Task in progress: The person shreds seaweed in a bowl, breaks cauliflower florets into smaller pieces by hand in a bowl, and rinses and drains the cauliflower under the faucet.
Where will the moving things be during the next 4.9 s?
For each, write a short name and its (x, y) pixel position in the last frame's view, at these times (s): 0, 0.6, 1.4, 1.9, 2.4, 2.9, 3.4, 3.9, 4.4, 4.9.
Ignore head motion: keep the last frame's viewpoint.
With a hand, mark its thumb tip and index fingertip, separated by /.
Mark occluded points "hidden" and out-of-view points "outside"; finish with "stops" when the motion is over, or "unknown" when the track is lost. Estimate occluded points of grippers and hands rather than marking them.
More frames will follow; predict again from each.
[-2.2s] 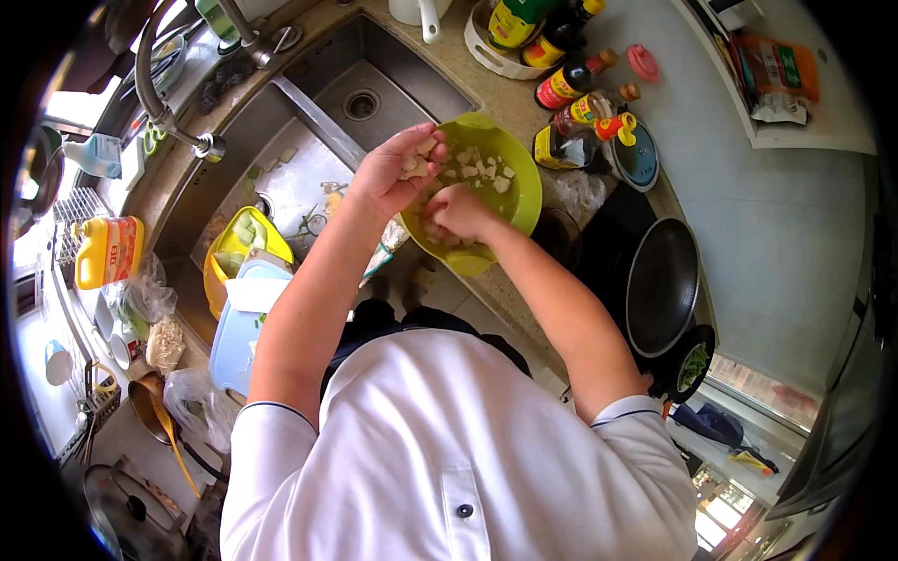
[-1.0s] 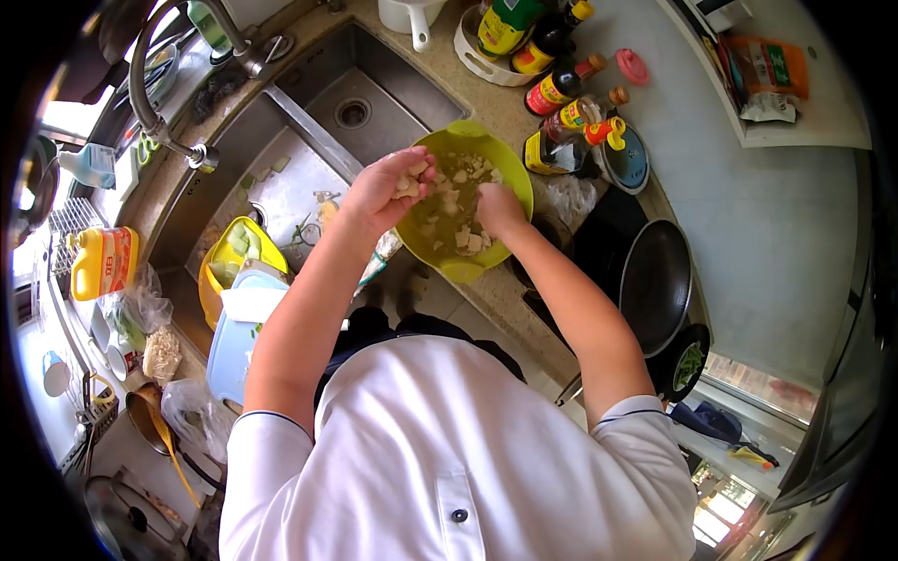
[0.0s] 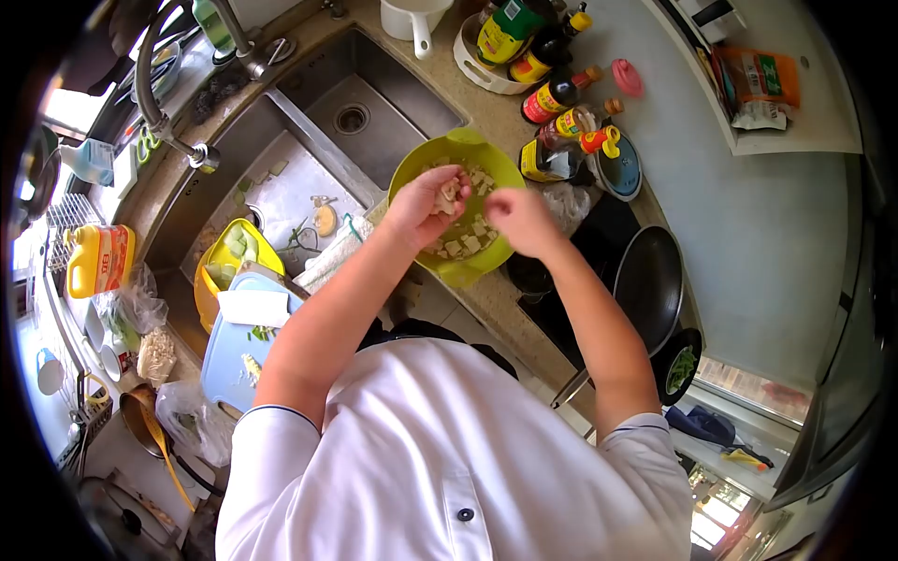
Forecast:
handful of pale food pieces: (448, 196) (429, 168) (408, 167) (431, 203) (440, 208) (442, 203) (450, 198) stops
left hand: (454, 168)/(462, 170) (437, 140)/(442, 145) (415, 139)/(419, 144) (441, 181)/(446, 181) (464, 181)/(465, 182) (462, 177)/(466, 179) (473, 187)/(467, 182) (471, 181)/(467, 177) stops
right hand: (486, 217)/(484, 205) (428, 224)/(421, 220) (445, 194)/(436, 190) (474, 184)/(464, 181) (488, 181)/(471, 182) (489, 178)/(474, 180) (485, 183)/(479, 187) (484, 188)/(480, 192) (496, 196)/(479, 186) (479, 193)/(475, 188)

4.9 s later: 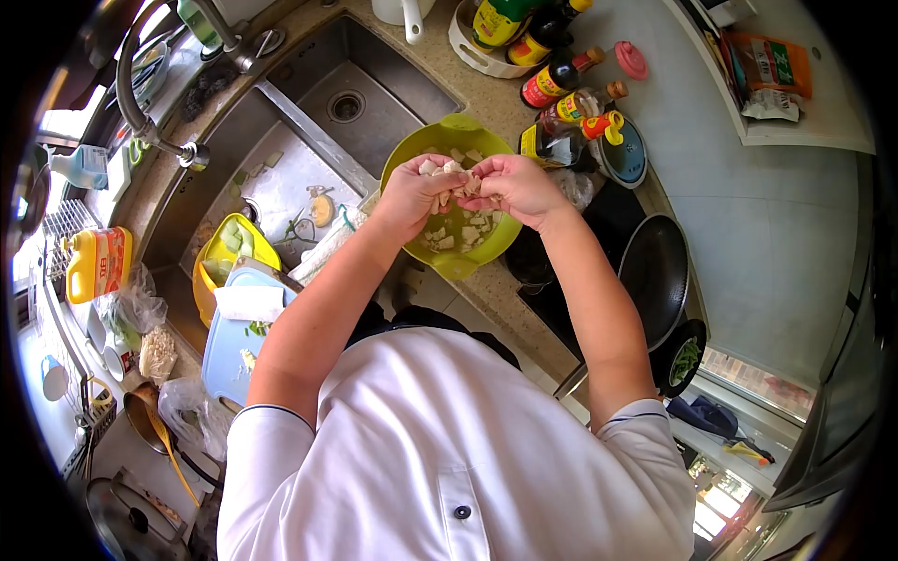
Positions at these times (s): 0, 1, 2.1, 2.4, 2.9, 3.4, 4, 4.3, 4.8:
handful of pale food pieces: (443, 185) (408, 181) (426, 196) (427, 194) (371, 244) (298, 302) (242, 353) (224, 372) (224, 372)
left hand: (462, 175)/(453, 165) (415, 152)/(420, 150) (430, 161)/(437, 171) (417, 157)/(441, 167) (357, 198)/(374, 212) (216, 358)/(213, 362) (202, 349)/(191, 347) (348, 235)/(345, 226) (421, 224)/(420, 220)
right hand: (473, 183)/(469, 178) (452, 191)/(452, 193) (484, 147)/(492, 174) (470, 152)/(461, 173) (468, 176)/(458, 169) (433, 201)/(437, 190) (429, 169)/(431, 154) (461, 211)/(459, 199) (437, 234)/(432, 227)

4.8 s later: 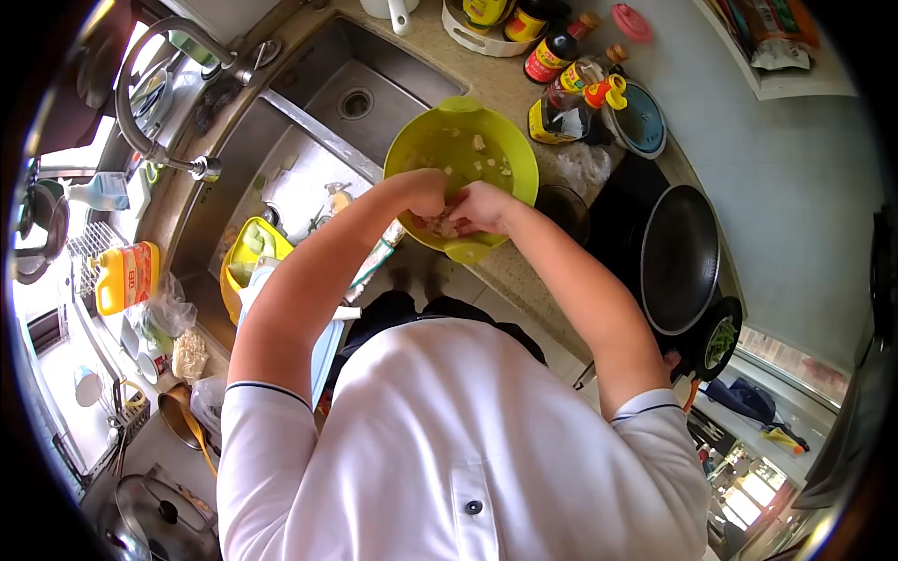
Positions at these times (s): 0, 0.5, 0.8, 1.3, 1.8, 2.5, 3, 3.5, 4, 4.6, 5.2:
left hand: (431, 211)/(431, 207) (436, 193)/(437, 190) (446, 162)/(445, 148) (467, 156)/(473, 157) (466, 155)/(471, 157) (475, 167)/(476, 167) (464, 164)/(463, 159) (457, 163)/(461, 162) (463, 164)/(463, 164) (465, 160)/(466, 162) (461, 156)/(461, 162)
right hand: (447, 219)/(442, 213) (487, 154)/(486, 143) (468, 151)/(466, 146) (485, 161)/(483, 149) (482, 162)/(478, 168) (476, 161)/(473, 165) (468, 160)/(467, 157) (500, 200)/(498, 195) (464, 169)/(467, 173) (465, 166)/(468, 162) (466, 184)/(467, 185)

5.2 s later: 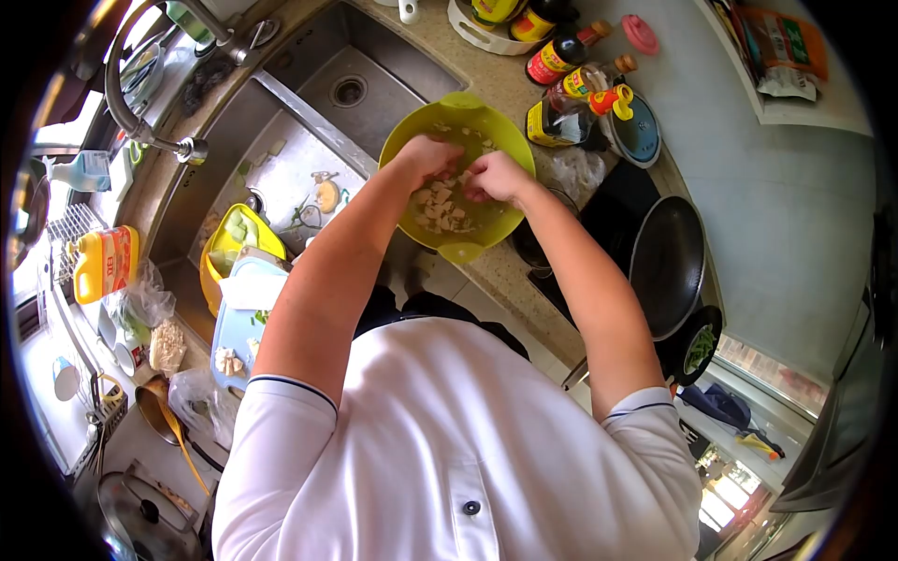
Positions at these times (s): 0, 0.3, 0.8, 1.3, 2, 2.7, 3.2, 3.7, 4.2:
left hand: (457, 152)/(457, 158) (463, 161)/(462, 160) (466, 156)/(468, 155) (464, 166)/(463, 165) (456, 147)/(457, 151) (462, 152)/(463, 156) (462, 167)/(458, 156) (463, 170)/(459, 160) (461, 160)/(462, 159)
right hand: (461, 181)/(462, 182) (458, 163)/(459, 171) (487, 181)/(483, 177) (467, 163)/(470, 163) (448, 193)/(453, 186) (463, 159)/(461, 161) (464, 155)/(464, 155) (466, 157)/(466, 156) (468, 161)/(470, 160)

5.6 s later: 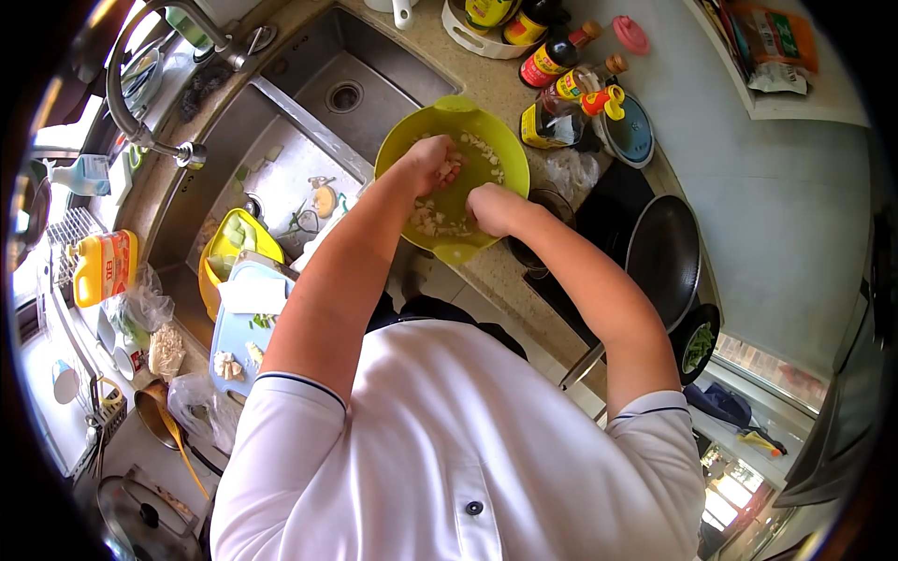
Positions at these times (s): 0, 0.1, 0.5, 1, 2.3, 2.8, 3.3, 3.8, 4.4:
handful of pale food pieces: (449, 167) (448, 169) (438, 162) (422, 151) (445, 169) (445, 173) (444, 179) (447, 190) (434, 187)
left hand: (457, 150)/(462, 159) (461, 146)/(461, 161) (470, 163)/(466, 178) (442, 105)/(431, 133) (472, 174)/(472, 166) (470, 175)/(472, 162) (464, 179)/(468, 163) (463, 180)/(460, 169) (436, 167)/(444, 170)
right hand: (489, 218)/(478, 214) (486, 216)/(473, 215) (479, 192)/(476, 185) (449, 198)/(445, 200) (502, 154)/(486, 151) (491, 173)/(483, 155) (489, 169)/(485, 155) (486, 167)/(482, 161) (481, 173)/(476, 170)

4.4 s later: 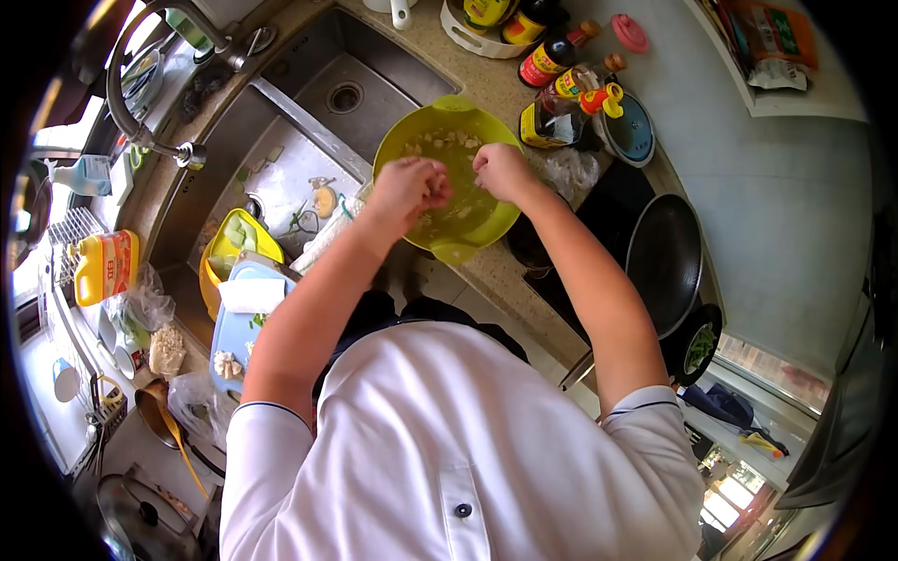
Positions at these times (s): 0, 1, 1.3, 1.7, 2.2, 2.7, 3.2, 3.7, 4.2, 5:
handful of pale food pieces: (432, 187) (357, 144) (362, 147) (394, 161) (443, 186) (450, 176) (448, 179) stops
left hand: (434, 166)/(442, 169) (357, 119)/(365, 119) (365, 124)/(373, 123) (397, 141)/(405, 140) (452, 166)/(458, 170) (463, 168)/(463, 165) (451, 160)/(460, 159) (455, 164)/(460, 165) (456, 168)/(456, 166) (456, 172)/(451, 166)
right hand: (480, 173)/(475, 169) (401, 171)/(393, 167) (453, 180)/(448, 182) (451, 165)/(445, 170) (468, 168)/(461, 170) (476, 174)/(463, 166) (476, 171)/(467, 163) (471, 166)/(471, 166) (458, 174)/(454, 178) (458, 170)/(452, 170)

